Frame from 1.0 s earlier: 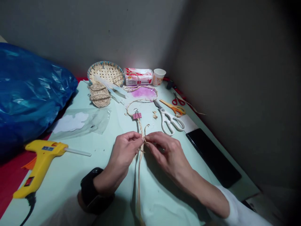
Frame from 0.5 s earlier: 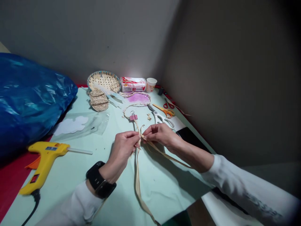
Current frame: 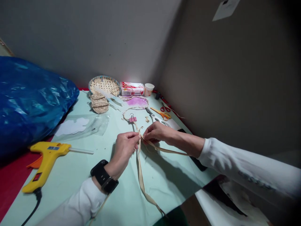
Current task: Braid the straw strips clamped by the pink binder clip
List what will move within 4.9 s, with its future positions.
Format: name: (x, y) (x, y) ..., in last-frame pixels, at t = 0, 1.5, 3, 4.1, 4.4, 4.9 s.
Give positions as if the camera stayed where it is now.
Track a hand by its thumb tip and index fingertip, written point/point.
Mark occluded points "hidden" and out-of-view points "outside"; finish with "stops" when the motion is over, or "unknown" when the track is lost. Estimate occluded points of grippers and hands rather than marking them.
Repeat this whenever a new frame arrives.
right hand: (144, 139)/(145, 141) (138, 140)/(143, 135) (138, 135)/(140, 134) (138, 135)/(140, 140) (137, 134)/(139, 139) (140, 134)/(141, 138)

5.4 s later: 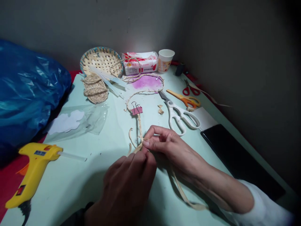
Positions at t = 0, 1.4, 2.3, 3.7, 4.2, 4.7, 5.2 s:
braided straw strips: (142, 141) (147, 143) (135, 143) (137, 141) (140, 138) (141, 140) (140, 141)
left hand: (144, 168)/(155, 159) (153, 142)/(146, 149) (139, 145)/(142, 146) (143, 146)/(143, 147) (146, 141)/(142, 139) (146, 141)/(144, 146) (148, 143)/(142, 147)
right hand: (146, 142)/(149, 145) (162, 155)/(159, 161) (167, 150)/(161, 149) (155, 134)/(154, 140) (151, 142)/(149, 148) (150, 147)/(148, 155) (149, 143)/(148, 157)

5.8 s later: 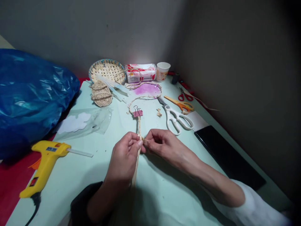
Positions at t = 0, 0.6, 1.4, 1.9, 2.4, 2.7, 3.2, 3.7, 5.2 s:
braided straw strips: (141, 139) (142, 141) (141, 144) (146, 145) (151, 138) (150, 140) (149, 141) (150, 142) (147, 143)
left hand: (143, 140)/(142, 143) (140, 145)/(142, 141) (142, 166)/(146, 156) (157, 175)/(149, 158) (160, 143)/(155, 148) (153, 142)/(151, 149) (151, 145)/(151, 150) (154, 144)/(153, 148) (148, 145)/(143, 142)
right hand: (145, 143)/(147, 149) (147, 146)/(147, 149) (145, 146)/(144, 150) (149, 143)/(148, 147) (154, 140)/(152, 147) (157, 144)/(153, 150) (159, 154)/(153, 158) (155, 167)/(146, 158) (150, 145)/(145, 155)

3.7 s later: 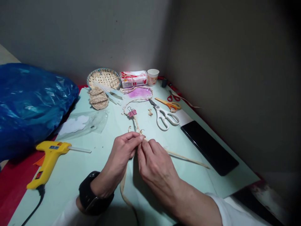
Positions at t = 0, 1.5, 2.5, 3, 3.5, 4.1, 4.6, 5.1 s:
short loose straw strip: hidden hidden (131, 139) (125, 147) (112, 144) (96, 139) stops
left hand: (144, 136)/(143, 140) (139, 138)/(135, 136) (144, 150)/(139, 166) (122, 140)/(126, 142) (114, 128)/(114, 122) (145, 138)/(143, 140) (145, 141)/(144, 143) (145, 139)/(146, 142)
right hand: (144, 154)/(138, 149) (140, 138)/(136, 147) (142, 135)/(143, 144) (144, 135)/(145, 142) (142, 136)/(143, 145) (146, 141)/(145, 152) (154, 150)/(148, 153) (147, 161)/(140, 151)

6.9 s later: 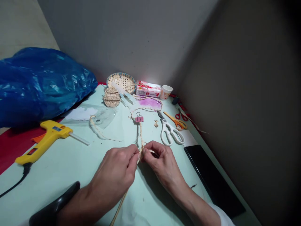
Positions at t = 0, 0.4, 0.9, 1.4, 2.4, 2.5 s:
left hand: (139, 153)/(136, 165) (138, 174)/(145, 179) (145, 154)/(142, 162) (147, 149)/(146, 155) (147, 148)/(143, 156) (146, 149)/(143, 157)
right hand: (144, 149)/(143, 158) (143, 148)/(140, 157) (144, 146)/(145, 157) (145, 148)/(142, 158) (141, 165)/(137, 172) (148, 151)/(143, 150)

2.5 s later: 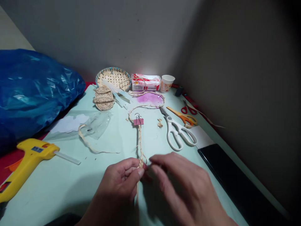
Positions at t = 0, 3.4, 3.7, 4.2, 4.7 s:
braided straw strips: (141, 163) (138, 157) (138, 163) (135, 167) (139, 172)
right hand: (152, 170)/(146, 168) (146, 149)/(143, 148) (164, 151)/(159, 154) (139, 172)/(141, 189) (143, 176)/(142, 198)

